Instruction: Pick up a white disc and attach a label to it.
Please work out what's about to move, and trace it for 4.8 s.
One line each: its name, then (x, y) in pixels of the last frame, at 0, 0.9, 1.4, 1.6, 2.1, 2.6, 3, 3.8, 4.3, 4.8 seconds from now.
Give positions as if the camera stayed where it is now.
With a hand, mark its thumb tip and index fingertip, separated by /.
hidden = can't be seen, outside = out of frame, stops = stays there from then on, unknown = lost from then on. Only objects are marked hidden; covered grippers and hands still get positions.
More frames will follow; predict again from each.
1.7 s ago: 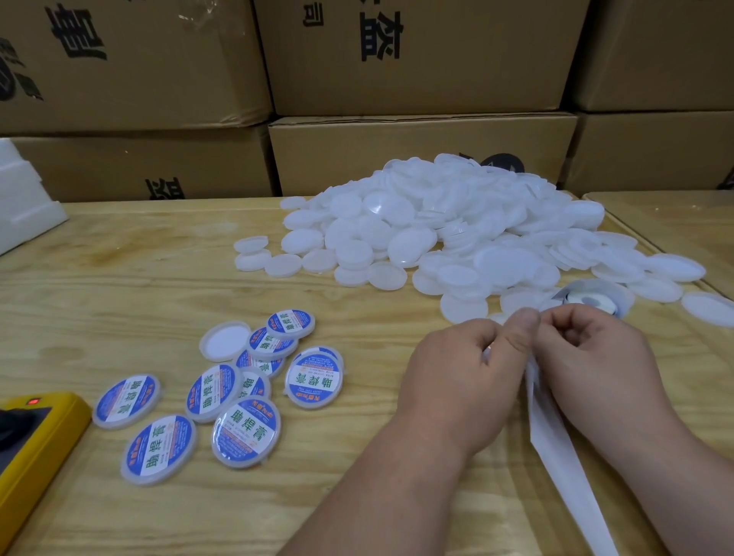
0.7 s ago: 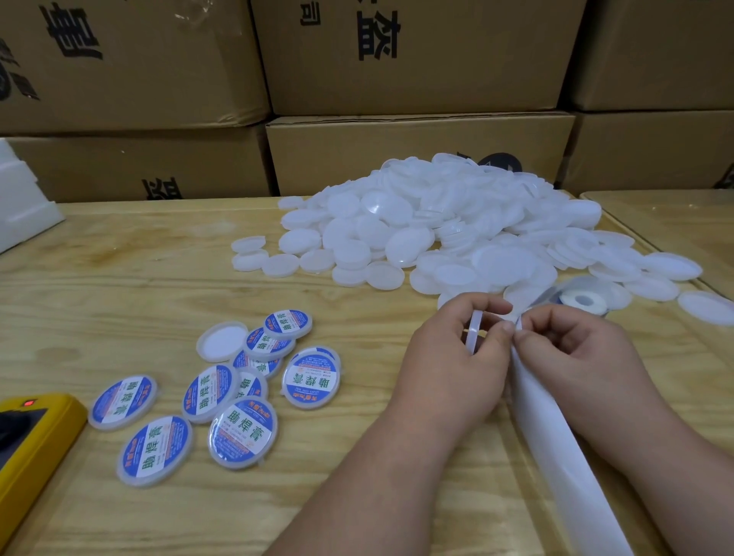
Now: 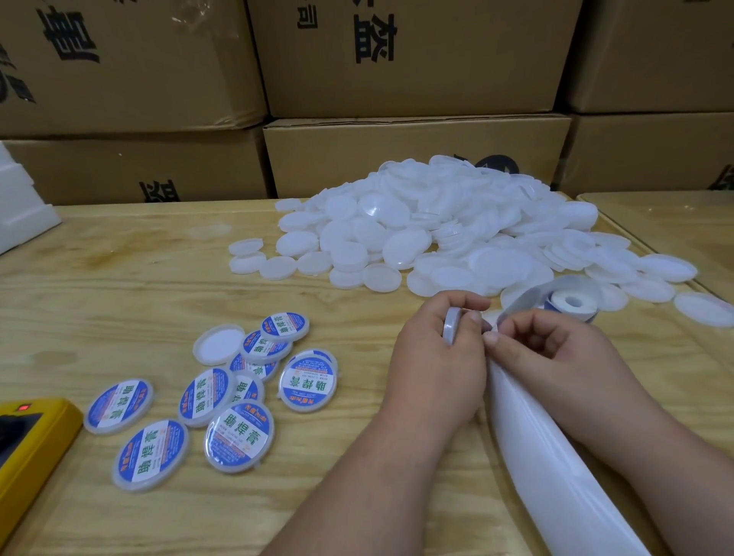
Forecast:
label roll with white backing strip: (530, 430) (554, 422) (559, 406) (559, 406) (546, 440) (549, 439) (547, 422) (547, 432) (551, 431) (552, 432)
white plastic disc: (451, 327) (461, 329) (433, 320) (412, 314) (429, 316) (428, 315) (448, 332) (447, 318) stops
round blue and white label: hidden (489, 317) (481, 326) (465, 309) (483, 327) (480, 315) (516, 294) (451, 316) stops
left hand: (476, 312)/(495, 303) (499, 321)/(497, 305) (455, 315)/(468, 299) (436, 309)/(445, 293) (451, 327)/(473, 308) (459, 310)/(476, 307) (432, 309)/(448, 300) (425, 297)/(454, 285) (433, 269)/(463, 282) (438, 278)/(457, 280)
right hand: (481, 338)/(487, 343) (494, 334)/(493, 331) (535, 332)/(523, 310) (538, 330)/(528, 312) (503, 340)/(505, 326) (497, 335)/(503, 325) (529, 308)/(549, 304) (576, 307)/(527, 316) (572, 308)/(529, 317) (569, 306)/(528, 317)

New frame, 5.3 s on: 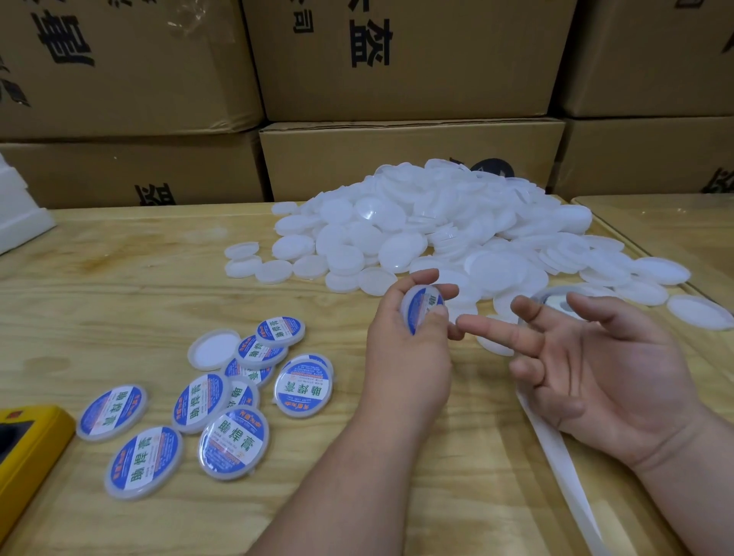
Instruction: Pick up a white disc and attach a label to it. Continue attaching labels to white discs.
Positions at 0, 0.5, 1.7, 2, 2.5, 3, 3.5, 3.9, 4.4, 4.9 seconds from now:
label roll with white backing strip: (547, 436) (544, 407) (552, 417) (554, 423) (570, 441) (596, 425) (607, 434) (563, 423) (587, 429) (550, 429)
white plastic disc: (423, 311) (394, 297) (333, 344) stops
white plastic disc: (498, 340) (498, 340) (498, 340) (498, 340) (498, 340) (498, 340) (498, 340) (515, 359) (509, 356) (485, 322)
round blue and white label: (423, 310) (395, 296) (333, 343) stops
round blue and white label: hidden hidden hidden hidden hidden hidden hidden (554, 378) (568, 362) (533, 366)
left hand: (437, 305)/(440, 275) (381, 273)/(427, 277) (461, 337)/(489, 291) (526, 389)/(571, 371) (546, 423)/(583, 435) (595, 483)/(625, 512) (529, 391)/(571, 363) (508, 371)/(524, 330) (515, 365)/(511, 375) (501, 314)/(495, 329)
right hand: (567, 304)/(514, 307) (607, 300)/(576, 305) (581, 306)/(566, 320) (598, 305)/(587, 319) (561, 317)/(574, 312) (582, 319)/(615, 294) (563, 304)/(580, 345) (560, 345)/(558, 373) (562, 309)/(550, 347) (531, 317)/(534, 357)

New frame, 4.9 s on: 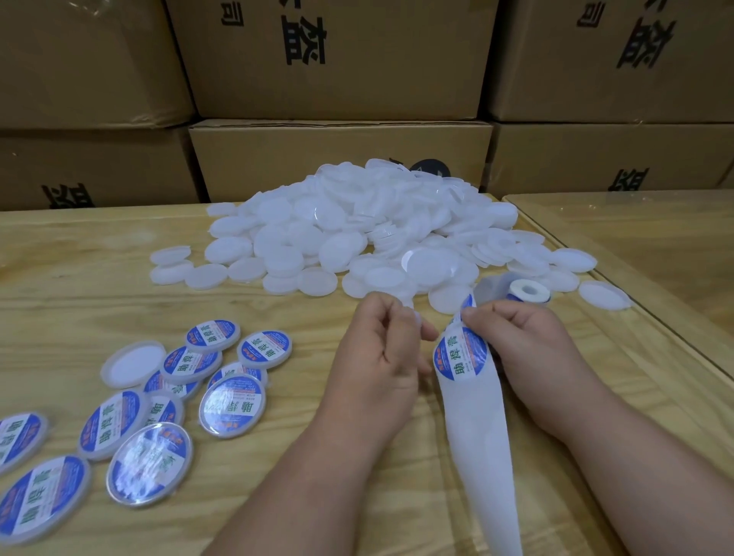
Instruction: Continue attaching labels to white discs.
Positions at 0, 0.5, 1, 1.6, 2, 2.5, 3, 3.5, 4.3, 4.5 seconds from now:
label roll with white backing strip: (476, 413) (479, 413) (488, 412) (489, 411) (489, 412) (492, 410) (487, 408) (486, 408) (471, 409) (470, 409)
white plastic disc: (409, 315) (426, 345) (425, 345) (365, 315) (380, 321) (378, 324) (404, 330) (416, 331) (400, 324) (394, 319)
round blue and white label: (460, 354) (467, 359) (466, 365) (414, 319) (431, 328) (443, 307) (426, 327) (421, 333) (400, 322) (394, 319)
left hand: (423, 306)/(421, 321) (467, 346)/(462, 305) (446, 341)/(462, 312) (396, 304)/(394, 279) (410, 312)/(414, 292) (365, 290)/(396, 283) (386, 302)/(423, 300) (417, 330)/(442, 300) (419, 309)/(420, 292) (428, 316)/(411, 280)
right hand: (456, 308)/(461, 346) (468, 331)/(472, 354) (470, 335)/(493, 350) (464, 315)/(498, 326) (447, 320)/(465, 311) (457, 322)/(482, 298) (443, 332)/(469, 308) (448, 329)/(463, 313) (475, 309)/(453, 299) (484, 304)/(459, 297)

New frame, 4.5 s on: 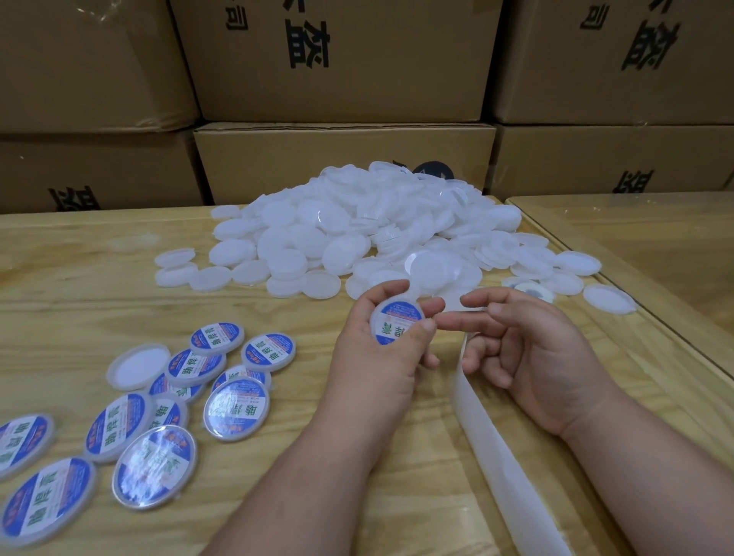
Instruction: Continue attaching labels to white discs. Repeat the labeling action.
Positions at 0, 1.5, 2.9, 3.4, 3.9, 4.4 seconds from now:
label roll with white backing strip: (474, 413) (492, 409) (519, 410) (494, 411) stops
white plastic disc: (398, 323) (256, 345) stops
white plastic disc: hidden (391, 313) (403, 319) (424, 350) (428, 358) (424, 360)
white plastic disc: hidden hidden hidden (388, 306) (379, 312) (370, 318)
round blue and white label: (398, 323) (256, 344) stops
round blue and white label: hidden hidden (486, 348) (468, 353) stops
left hand: (431, 319)/(414, 284) (283, 306)/(313, 299) (438, 361)/(435, 322) (425, 356)/(431, 329) (448, 349)/(410, 319) (452, 362)/(423, 330)
right hand: (488, 308)/(463, 300) (505, 302)/(491, 301) (505, 307)/(518, 340) (472, 323)/(483, 349) (471, 322)/(476, 346) (474, 325)/(481, 350)

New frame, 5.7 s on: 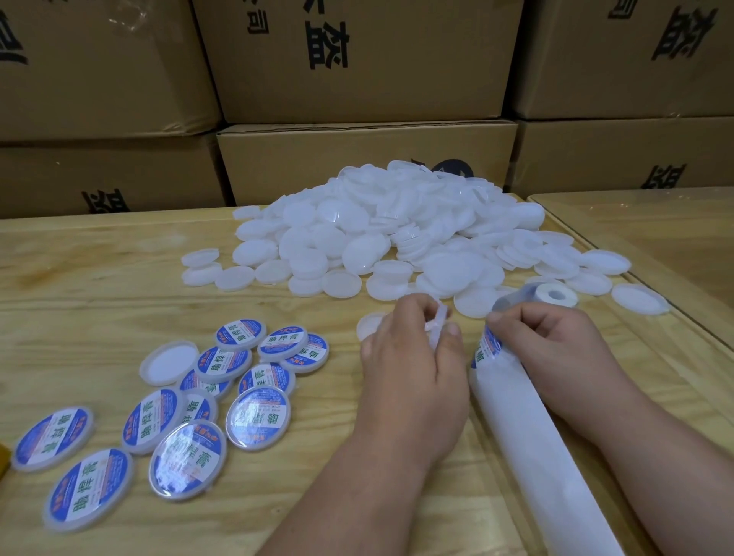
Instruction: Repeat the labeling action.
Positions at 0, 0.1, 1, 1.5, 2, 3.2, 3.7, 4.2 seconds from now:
label roll with white backing strip: (513, 413) (513, 413) (511, 419) (504, 426) (509, 409) (503, 418) (510, 403) (504, 406)
white plastic disc: (437, 327) (442, 326) (456, 346) (452, 345) (398, 321) (401, 323) (418, 316) (434, 330)
round blue and white label: (485, 350) (483, 347) hidden hidden (439, 332) (449, 336) (476, 292) (445, 325)
left hand: (454, 325)/(451, 306) (459, 328)/(458, 283) (481, 354)/(489, 337) (474, 349)/(483, 332) (416, 323)/(429, 304) (426, 322)/(445, 313) (389, 290)/(422, 281) (426, 319)/(449, 295)
right hand: (484, 313)/(492, 348) (483, 315)/(488, 348) (488, 349)/(491, 367) (471, 358)/(475, 372) (504, 342)/(534, 364) (466, 334)/(468, 317) (495, 305)/(506, 284) (463, 330)/(474, 308)

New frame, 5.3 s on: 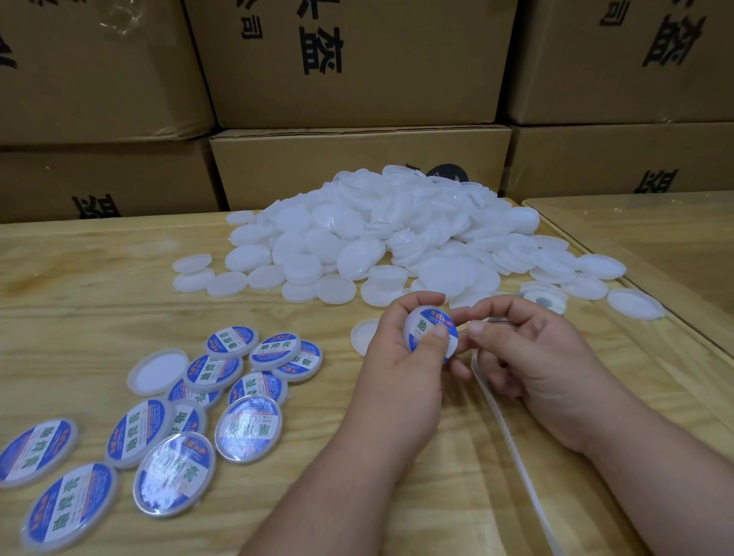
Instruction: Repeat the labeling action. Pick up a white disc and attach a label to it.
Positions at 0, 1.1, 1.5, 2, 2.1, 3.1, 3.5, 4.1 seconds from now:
label roll with white backing strip: (497, 413) (503, 409) (505, 407) (503, 405) (503, 405) (496, 414) (499, 417) (495, 436)
white plastic disc: (430, 332) (390, 315) (312, 311) (247, 386) stops
white plastic disc: (367, 337) (367, 337) (367, 337) (367, 337) (367, 337) (420, 352) (398, 340) (433, 348)
round blue and white label: (432, 332) (390, 314) (312, 310) (247, 385) stops
left hand: (439, 324)/(451, 298) (360, 279)/(406, 273) (335, 293)/(359, 289) (305, 302)/(329, 301) (342, 299)/(348, 294) (430, 355)/(421, 312) (422, 313)/(436, 329) (460, 346)/(467, 337)
right hand: (468, 326)/(464, 318) (507, 310)/(499, 313) (509, 310)/(498, 313) (508, 307)/(499, 313) (510, 307)/(501, 321) (472, 339)/(507, 370) (479, 329)/(494, 363) (464, 362)/(472, 380)

